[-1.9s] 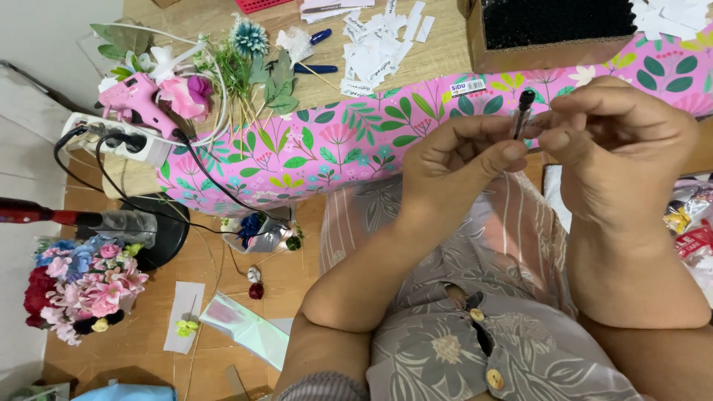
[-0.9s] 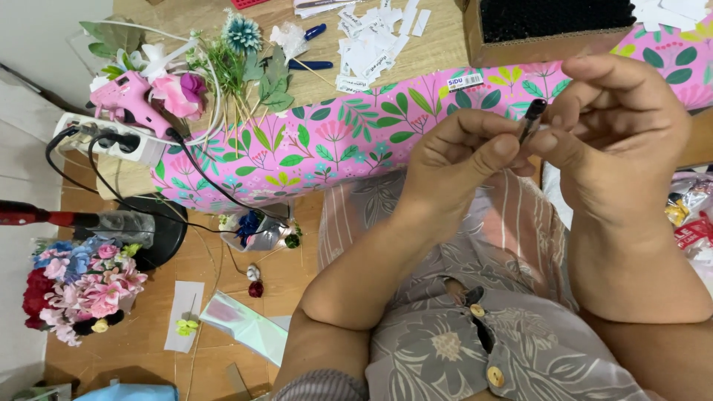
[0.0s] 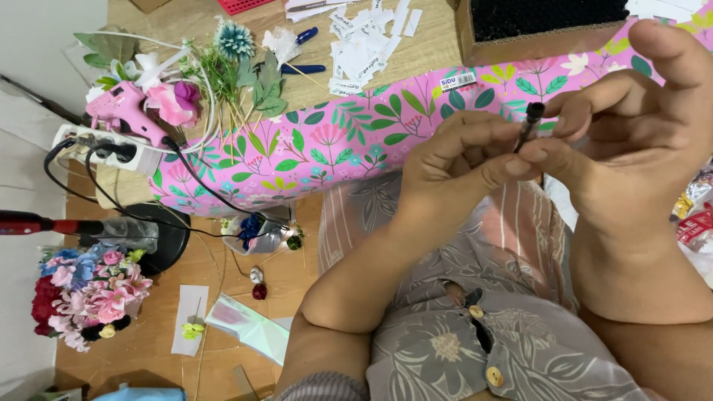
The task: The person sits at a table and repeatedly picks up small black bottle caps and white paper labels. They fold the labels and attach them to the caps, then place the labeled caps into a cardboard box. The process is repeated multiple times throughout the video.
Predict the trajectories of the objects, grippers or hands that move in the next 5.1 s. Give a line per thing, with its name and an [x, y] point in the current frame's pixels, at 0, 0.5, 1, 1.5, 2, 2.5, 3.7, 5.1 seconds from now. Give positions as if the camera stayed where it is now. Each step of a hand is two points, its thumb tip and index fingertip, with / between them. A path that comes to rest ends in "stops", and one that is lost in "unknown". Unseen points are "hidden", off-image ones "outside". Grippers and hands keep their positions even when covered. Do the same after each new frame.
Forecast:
small glass vial with black cap: [528, 127] [522, 118] [544, 116] [539, 132] [534, 132] [510, 121] hidden hidden
left hand: [517, 167]/[511, 133] [505, 151]/[509, 121] [516, 149]/[519, 129] [525, 160]/[531, 132] [529, 197]/[542, 134] [504, 134]/[510, 137] [416, 80]/[400, 49] [436, 107]/[435, 95]
right hand: [525, 136]/[636, 35] [540, 124]/[648, 12] [544, 119]/[653, 9] [530, 142]/[666, 3] [505, 166]/outside [527, 124]/outside outside [477, 105]/[484, 23]

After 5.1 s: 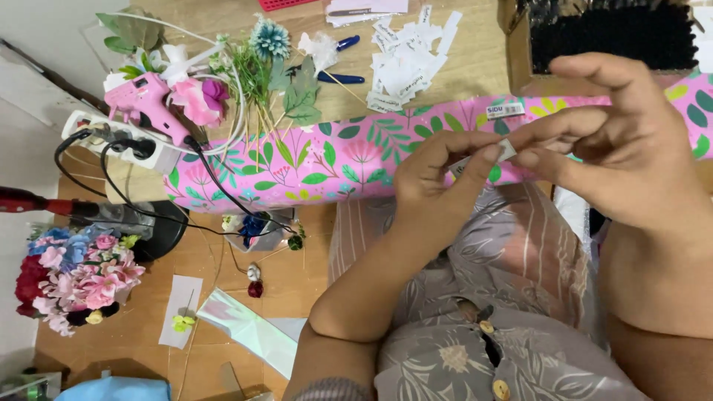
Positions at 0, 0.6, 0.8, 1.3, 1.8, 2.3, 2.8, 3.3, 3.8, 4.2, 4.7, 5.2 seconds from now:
printed label sticker: [482, 159] [554, 206] [565, 215] [560, 219] [552, 223] [552, 223] [551, 221] stops
left hand: [493, 152]/[493, 139] [576, 204]/[574, 187] [592, 213]/[594, 199] [589, 219]/[591, 203] [583, 220]/[583, 209] [582, 221]/[585, 212] [584, 220]/[582, 209] [580, 214]/[580, 205] [581, 216]/[583, 206] [581, 220]/[581, 208] [585, 221]/[586, 209] [581, 215]/[580, 206]
right hand: [534, 152]/[556, 71] [597, 209]/[680, 123] [609, 216]/[701, 127] [603, 219]/[686, 130] [592, 219]/[645, 154] [597, 222]/[670, 132] [595, 219]/[665, 137] [592, 215]/[665, 135] [591, 216]/[678, 140] [590, 216]/[664, 163] [596, 216]/[670, 153] [592, 217]/[663, 142]

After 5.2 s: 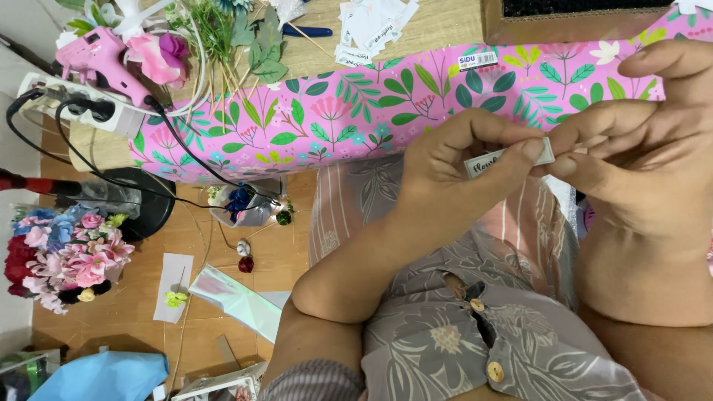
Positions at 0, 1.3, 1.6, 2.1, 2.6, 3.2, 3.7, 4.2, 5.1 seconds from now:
printed label sticker: [508, 159] [509, 161] [509, 162] [515, 163] [539, 134] [520, 129] [532, 99] [543, 104] [571, 121]
white label backing strip: hidden hidden hidden hidden hidden [560, 129] [606, 99] hidden hidden
left hand: [534, 150]/[533, 141] [535, 152]/[534, 142] [537, 152]/[536, 141] [542, 154]/[546, 138] [554, 156]/[546, 141] [514, 131]/[522, 124] [483, 94]/[493, 96] [499, 84]/[509, 87] [551, 113]/[556, 111]
right hand: [553, 160]/[623, 71] [556, 160]/[633, 73] [554, 159]/[636, 90] [564, 156]/[647, 102] [566, 137]/[617, 136] [584, 124]/[628, 131] [651, 98]/[708, 82] outside [598, 111]/[662, 56]

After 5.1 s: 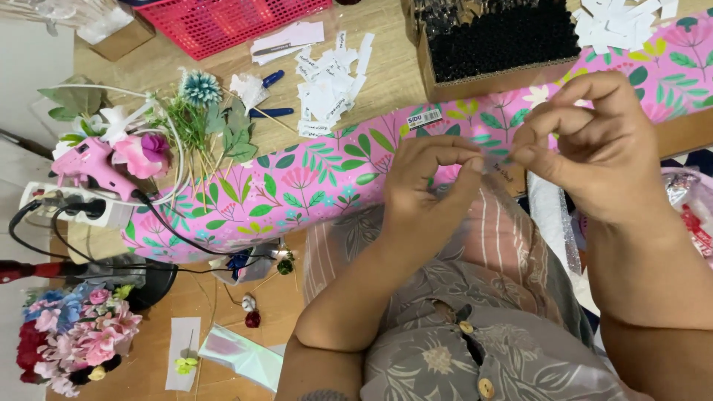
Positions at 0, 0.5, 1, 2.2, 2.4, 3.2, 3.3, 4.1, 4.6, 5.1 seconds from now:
printed label sticker: [498, 167] [490, 182] [484, 201] [469, 168] [464, 161] [490, 139] [492, 140] stops
left hand: [477, 164]/[478, 163] [470, 179]/[469, 178] [462, 193]/[464, 194] [429, 161]/[435, 158] [428, 154]/[432, 152] [455, 133]/[459, 134] [456, 133]/[459, 133] [455, 129]/[458, 131] [455, 131]/[459, 133] [462, 131]/[466, 131]
right hand: [523, 153]/[560, 105] [515, 167]/[561, 117] [503, 185]/[551, 131] [561, 125]/[624, 103] [634, 33]/[681, 26] [664, 8]/outside outside/[681, 5] [659, 0]/outside [647, 16]/[646, 26] [632, 36]/outside

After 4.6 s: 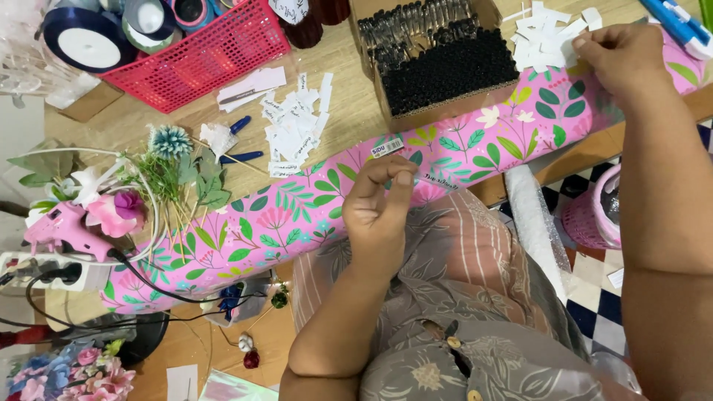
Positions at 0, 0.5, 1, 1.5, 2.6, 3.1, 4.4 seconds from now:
left hand: [404, 176]/[408, 177] [411, 173]/[415, 173] [412, 172]/[416, 171] [405, 169]/[408, 166] [392, 179]/[395, 178] [392, 174]/[393, 172] [399, 171]/[401, 171]
right hand: [576, 40]/[577, 49] [567, 58]/[602, 18] [597, 34]/[608, 29] outside/[604, 30] [536, 44]/[541, 35] [522, 58]/[549, 39] [517, 59]/[528, 57]

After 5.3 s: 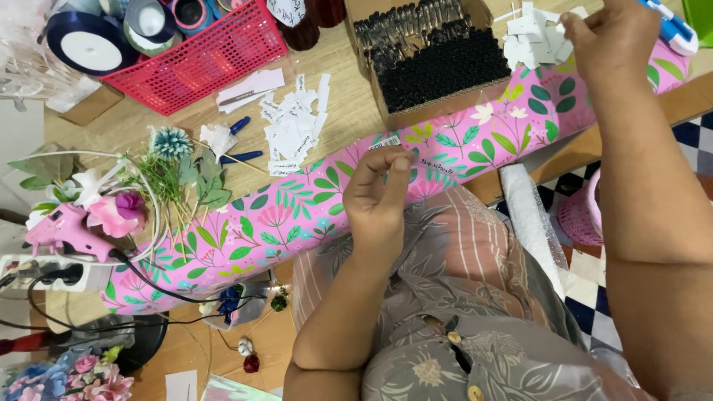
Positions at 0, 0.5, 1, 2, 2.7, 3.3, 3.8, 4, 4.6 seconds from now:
printed label sticker: [435, 166] [465, 180] [442, 206] [414, 119] [399, 107] [393, 112] [407, 110] [401, 126] [427, 191]
small glass vial with black cap: hidden hidden hidden hidden hidden hidden [407, 87] [405, 108] [419, 184]
left hand: [403, 164]/[406, 162] [444, 173]/[455, 175] [449, 181]/[481, 153] [399, 127]/[405, 115] [386, 112]/[390, 103] [381, 114]/[384, 105] [409, 119]/[388, 95] [406, 132]/[394, 119] [426, 202]/[419, 192]
right hand: [572, 15]/[575, 14] [493, 142]/[477, 103] [459, 180]/[443, 169] [476, 23]/outside [436, 40]/[391, 23] [413, 47]/outside [412, 74]/outside [413, 97]/outside [449, 198]/[530, 168]

